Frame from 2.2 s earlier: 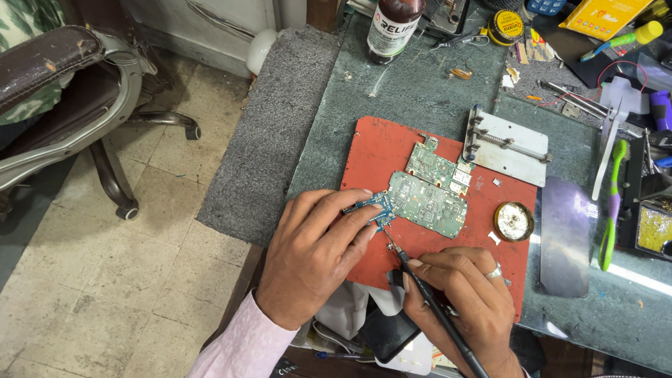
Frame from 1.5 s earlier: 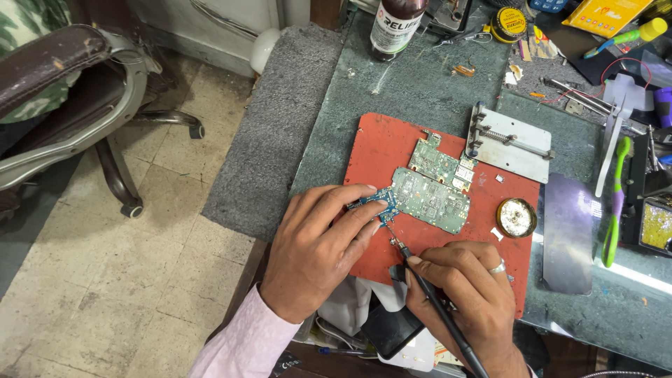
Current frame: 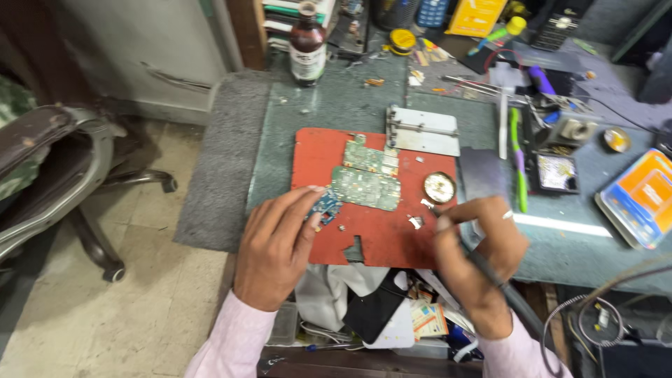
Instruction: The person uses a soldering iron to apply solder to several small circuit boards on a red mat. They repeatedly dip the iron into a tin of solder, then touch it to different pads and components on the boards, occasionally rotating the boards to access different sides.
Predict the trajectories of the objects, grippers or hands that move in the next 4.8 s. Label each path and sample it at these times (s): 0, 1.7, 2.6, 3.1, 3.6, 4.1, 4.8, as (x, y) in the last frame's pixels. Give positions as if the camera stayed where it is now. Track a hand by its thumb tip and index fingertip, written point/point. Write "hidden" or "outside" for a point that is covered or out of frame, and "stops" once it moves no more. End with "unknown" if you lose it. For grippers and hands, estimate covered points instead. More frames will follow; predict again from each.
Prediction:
black soldering iron: (483, 266) (488, 212) (484, 219) (487, 219) (417, 259) (398, 256) (397, 256)
small blue circuit board: (323, 207) (307, 233) (323, 215) (319, 215) stops
left hand: (318, 218)/(317, 191) outside (313, 243)/(337, 193) (324, 244)/(335, 193) (329, 249)/(328, 194) (327, 239)/(324, 200) (327, 239)/(326, 200)
right hand: (447, 220)/(453, 218) (466, 188)/(468, 193) (461, 194)/(463, 197) (468, 194)/(474, 195) (373, 242)/(380, 228) (361, 242)/(374, 231) (362, 240)/(372, 228)

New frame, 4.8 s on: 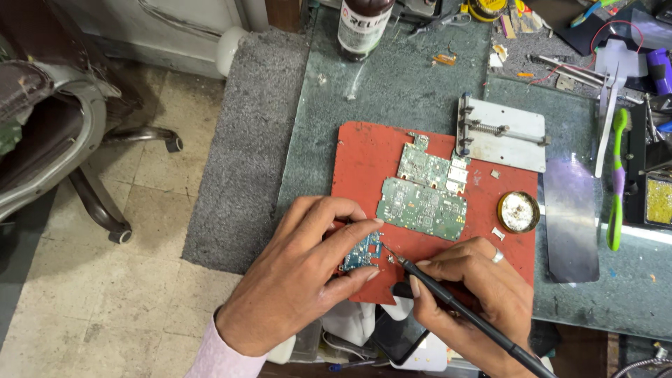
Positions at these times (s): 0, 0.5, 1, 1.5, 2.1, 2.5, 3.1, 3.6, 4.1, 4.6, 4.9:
black soldering iron: (462, 309) (462, 309) (462, 309) (461, 309) (470, 316) (465, 329) (462, 325) (461, 325) (436, 294) (446, 267) (495, 286)
small blue circuit board: (361, 251) (361, 250) (361, 251) (361, 250) (370, 247) (366, 246) (367, 244) (366, 245) (367, 246) (361, 242) (362, 237)
left hand: (373, 276)/(375, 226) (374, 277)/(376, 227) (374, 279)/(376, 227) (374, 279)/(378, 226) (357, 266)/(382, 217) (346, 254)/(383, 213) (348, 253)/(384, 211) (349, 252)/(386, 212) (351, 250)/(384, 215) (363, 260)/(381, 219) (375, 259)/(370, 214)
right hand: (414, 275)/(431, 267) (414, 277)/(429, 268) (414, 277)/(430, 268) (415, 277)/(430, 266) (427, 279)/(433, 267) (413, 291)/(425, 281) (410, 288)/(419, 281) (409, 288)/(418, 278) (411, 283)/(417, 277) (428, 249)/(429, 239) (467, 241)/(466, 231)

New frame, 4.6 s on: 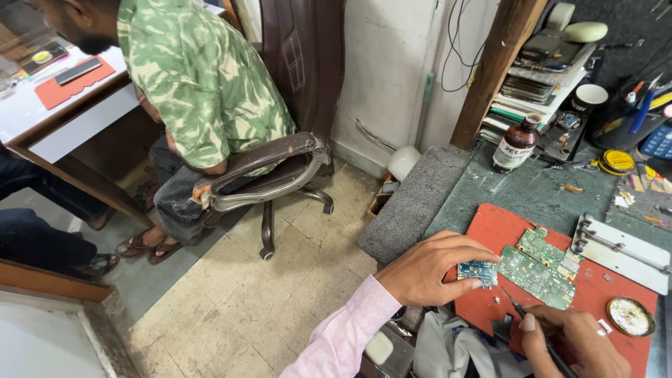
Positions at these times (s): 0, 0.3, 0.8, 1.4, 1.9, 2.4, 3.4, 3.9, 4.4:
black soldering iron: (546, 342) (592, 364) outside outside outside outside outside outside outside
small blue circuit board: (477, 273) (478, 272) (488, 269) (526, 224) (521, 245) (524, 249) (527, 255) (527, 257) (532, 294)
left hand: (475, 287)/(497, 261) (484, 291)/(489, 257) (498, 283)/(501, 258) (536, 225)/(540, 218) (529, 229)/(533, 231) (529, 240)/(531, 235) (532, 246)/(532, 240) (533, 248)/(534, 241) (542, 294)/(549, 278)
right hand: (530, 319)/(533, 312) (568, 311)/(569, 306) outside outside (671, 336)/outside (654, 332)/(666, 332) (670, 351)/(670, 357) outside (627, 363)/(631, 360)

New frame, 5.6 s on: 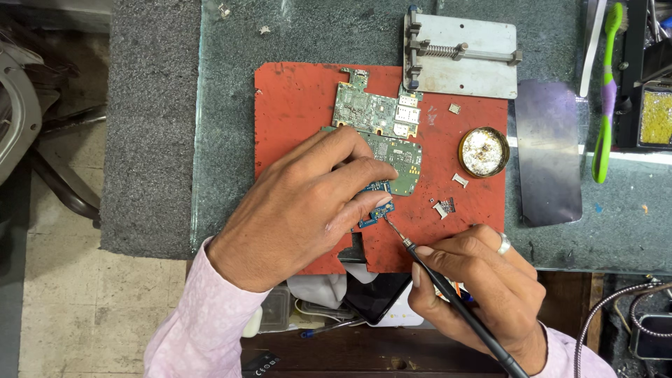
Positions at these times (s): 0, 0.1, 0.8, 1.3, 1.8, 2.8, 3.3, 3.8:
right hand: (418, 254)/(431, 254) (419, 254)/(429, 254) (419, 255)/(426, 251) (415, 260)/(425, 252) (414, 265)/(417, 259) (415, 261)/(417, 258) (419, 258)/(427, 253) (419, 256)/(432, 252)

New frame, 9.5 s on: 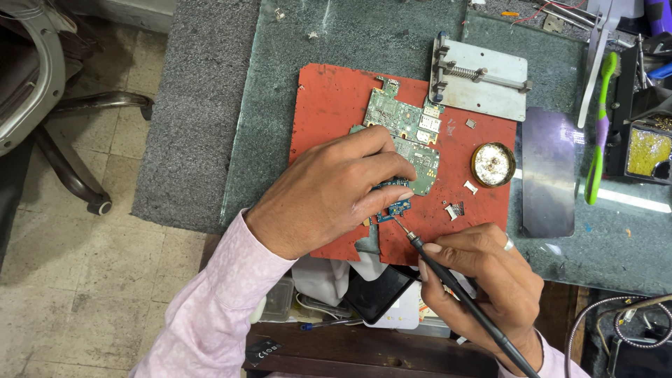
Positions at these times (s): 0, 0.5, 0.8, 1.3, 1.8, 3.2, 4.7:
black soldering iron: (464, 298) (459, 298) (460, 298) (463, 300) (464, 300) (463, 300) (500, 305)
small blue circuit board: (392, 201) (393, 203) (393, 203) (393, 202) (392, 202) (393, 203) (390, 223)
right hand: (423, 257)/(435, 247) (417, 251)/(428, 243) (416, 254)/(429, 246) (416, 253)/(428, 245) (415, 255)/(428, 244) (416, 253)/(429, 245) (465, 260)/(478, 257)

